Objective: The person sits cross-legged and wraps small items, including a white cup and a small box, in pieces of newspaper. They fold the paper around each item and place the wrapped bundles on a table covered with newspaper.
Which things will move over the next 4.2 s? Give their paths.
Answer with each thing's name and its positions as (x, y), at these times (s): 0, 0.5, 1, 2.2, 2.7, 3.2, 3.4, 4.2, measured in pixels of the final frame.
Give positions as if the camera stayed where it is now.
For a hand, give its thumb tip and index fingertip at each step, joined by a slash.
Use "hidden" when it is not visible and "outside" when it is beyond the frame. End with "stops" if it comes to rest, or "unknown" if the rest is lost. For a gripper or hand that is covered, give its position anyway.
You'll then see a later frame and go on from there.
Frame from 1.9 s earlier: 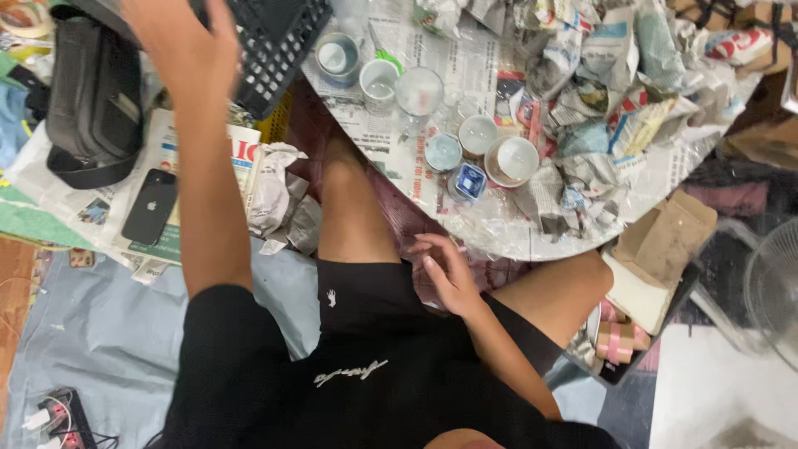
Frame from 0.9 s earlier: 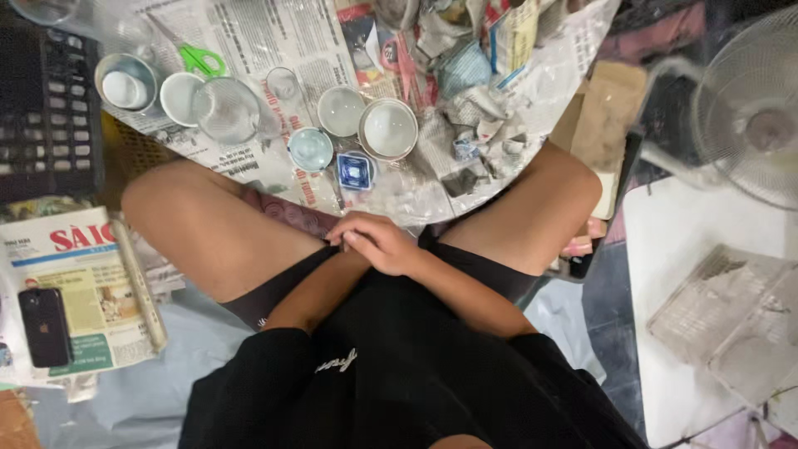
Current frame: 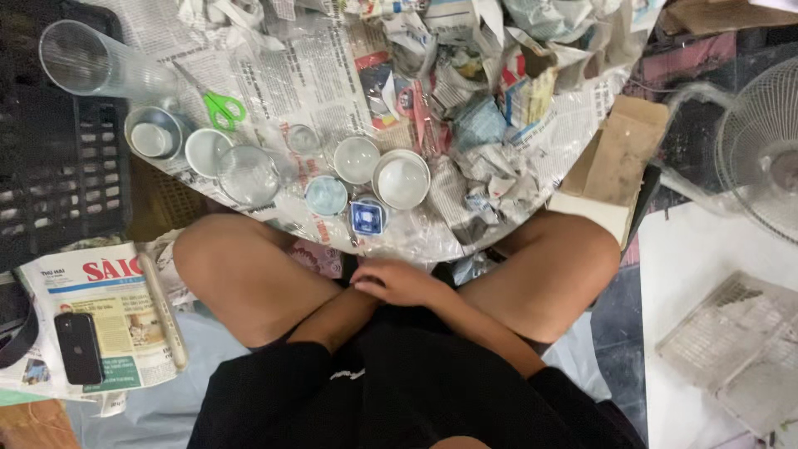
newspaper sheet with red and blue masthead: (493, 170) (493, 170) (479, 131) (329, 236) (307, 226) (322, 255) (329, 248) (331, 237)
left hand: (425, 212)/(421, 208) (435, 277)/(427, 269) (387, 236)/(395, 222) (292, 189)/(323, 161) (263, 183)/(307, 159) (312, 169)/(362, 166) (308, 171)/(356, 164) (297, 171)/(337, 160)
right hand: (357, 282)/(353, 276) (431, 227)/(426, 205) (459, 143)/(474, 108) (365, 239)/(375, 233) (390, 295)/(413, 308) (342, 256)/(342, 217) (347, 253)/(354, 222) (356, 250)/(351, 227)

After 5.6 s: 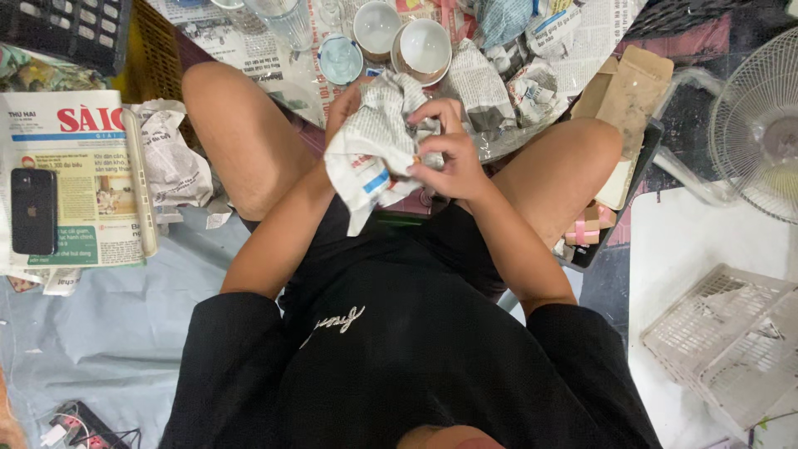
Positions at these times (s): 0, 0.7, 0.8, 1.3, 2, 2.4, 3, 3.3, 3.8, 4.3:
newspaper sheet with red and blue masthead: (377, 143) (365, 165) (368, 166) (370, 156) (389, 154) (424, 144) (403, 123) (403, 120) (397, 126) (433, 121)
left hand: (366, 102)/(384, 84) (342, 124)/(368, 119) (342, 121)/(368, 117) (337, 117)/(369, 115) (353, 89)/(403, 90) (412, 160)/(417, 97) (369, 94)/(370, 71) (374, 110)/(376, 84) (367, 88)/(372, 74) (384, 113)/(376, 89)
right hand: (405, 176)/(414, 160) outside outside outside (420, 136)/(433, 73) (469, 109)/(490, 81) (467, 142)/(471, 89) (469, 127)/(484, 74) (440, 138)/(437, 95) (498, 108)/(501, 89)

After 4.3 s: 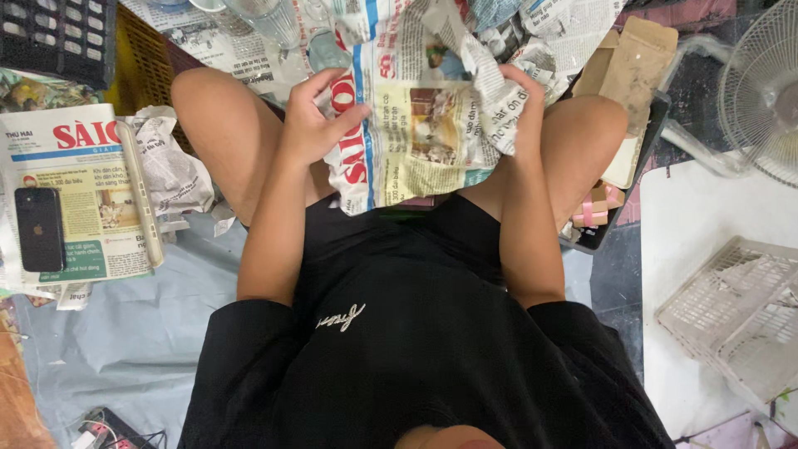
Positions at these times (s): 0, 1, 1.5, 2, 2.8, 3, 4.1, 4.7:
newspaper sheet with red and blue masthead: (418, 112) (403, 135) (425, 152) (397, 150) (419, 147) (416, 154) (429, 128) (403, 88)
left hand: (364, 107)/(355, 83) (326, 114)/(334, 104) (296, 126)/(335, 106) (412, 155)/(409, 130) (398, 124)/(391, 111) (407, 126)/(400, 120) (413, 149)/(409, 138) (382, 101)/(381, 87)
right hand: (485, 94)/(487, 74) (478, 105)/(489, 96) (526, 113)/(475, 120) (434, 149)/(432, 99) (469, 104)/(470, 93) (460, 113)/(456, 101) (464, 99)/(530, 33) (427, 138)/(445, 67)

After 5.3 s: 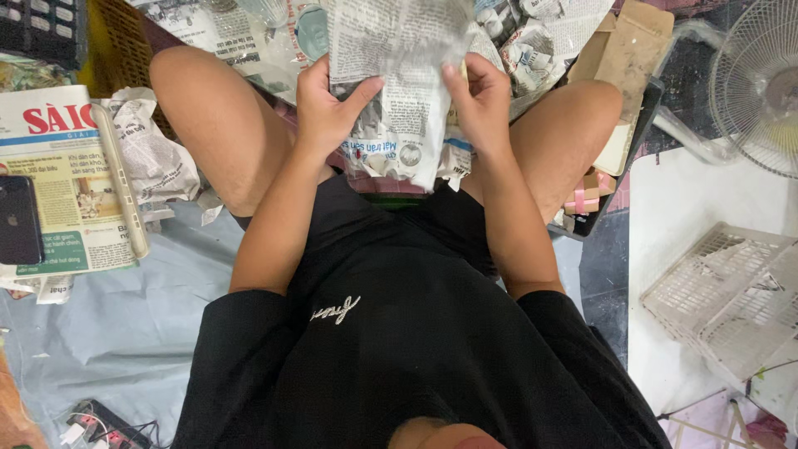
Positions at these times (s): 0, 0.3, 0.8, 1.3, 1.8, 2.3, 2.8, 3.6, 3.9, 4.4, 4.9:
newspaper sheet with red and blue masthead: (399, 85) (406, 84) (402, 89) (408, 97) (402, 97) (407, 95) (419, 122) (417, 139) (414, 119) (407, 124) (410, 91)
left hand: (379, 80)/(369, 65) (370, 74)/(372, 62) (372, 80)/(366, 81) (380, 90)/(376, 77) (375, 81)/(373, 70) (378, 87)/(378, 78) (374, 90)/(376, 81) (371, 107)/(363, 101) (395, 126)/(379, 77) (375, 94)/(374, 80) (375, 85)/(372, 77)
right hand: (438, 74)/(437, 62) (440, 74)/(439, 80) (440, 75)/(442, 76) (441, 88)/(439, 75) (438, 91)/(435, 74) (447, 75)/(442, 71) (461, 80)/(463, 73) (454, 102)/(449, 95) (437, 102)/(470, 53) (447, 98)/(453, 98) (438, 90)/(440, 80)

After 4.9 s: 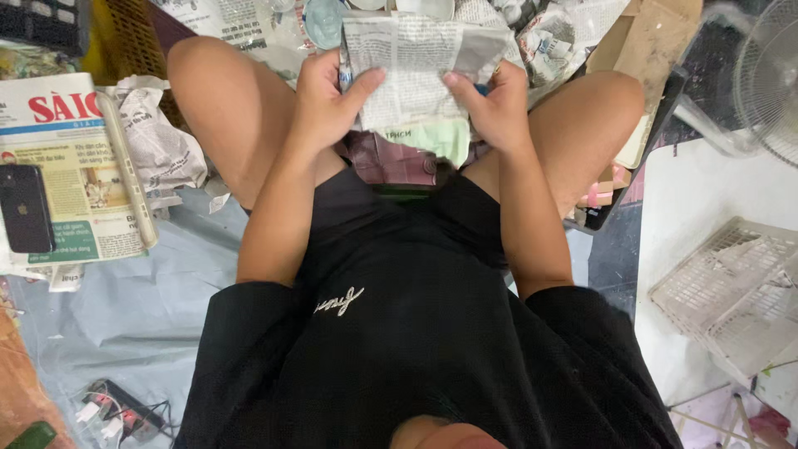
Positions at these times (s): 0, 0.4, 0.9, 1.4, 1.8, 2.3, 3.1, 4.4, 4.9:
newspaper sheet with red and blue masthead: (418, 81) (415, 66) (419, 95) (419, 106) (437, 112) (425, 113) (437, 127) (419, 66) (419, 59)
left hand: (381, 75)/(378, 66) (381, 74)/(380, 56) (379, 79)/(373, 65) (353, 93)/(370, 99) (385, 141)/(407, 125) (413, 113)/(402, 105) (430, 123)/(407, 126) (411, 84)/(413, 68) (408, 80)/(410, 67)
right hand: (447, 80)/(450, 70) (444, 78)/(447, 64) (450, 86)/(450, 68) (488, 105)/(459, 95) (465, 100)/(464, 80) (445, 97)/(438, 66) (468, 63)/(477, 83) (427, 95)/(453, 37) (434, 81)/(431, 68)

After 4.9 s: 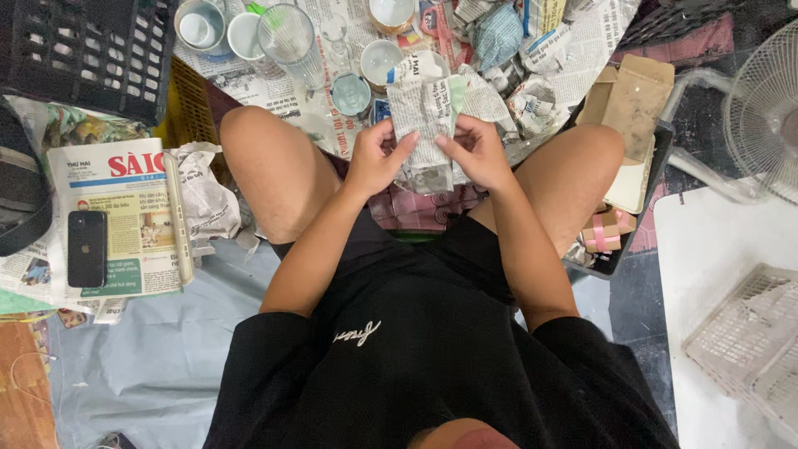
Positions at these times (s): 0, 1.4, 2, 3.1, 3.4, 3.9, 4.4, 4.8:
newspaper sheet with red and blue masthead: (425, 122) (429, 164) (431, 139) (426, 154) (423, 154) (421, 152) (419, 137) (417, 148)
left hand: (416, 138)/(418, 129) (396, 151)/(416, 153) (413, 136)/(411, 119) (396, 152)/(407, 148) (402, 150)/(403, 138) (415, 150)/(413, 138) (414, 146)/(404, 129) (403, 145)/(413, 136)
right hand: (438, 139)/(436, 129) (438, 160)/(431, 136) (443, 136)/(440, 127) (460, 156)/(435, 148) (437, 146)/(428, 130) (434, 144)/(427, 134) (422, 149)/(426, 136) (424, 143)/(420, 126)

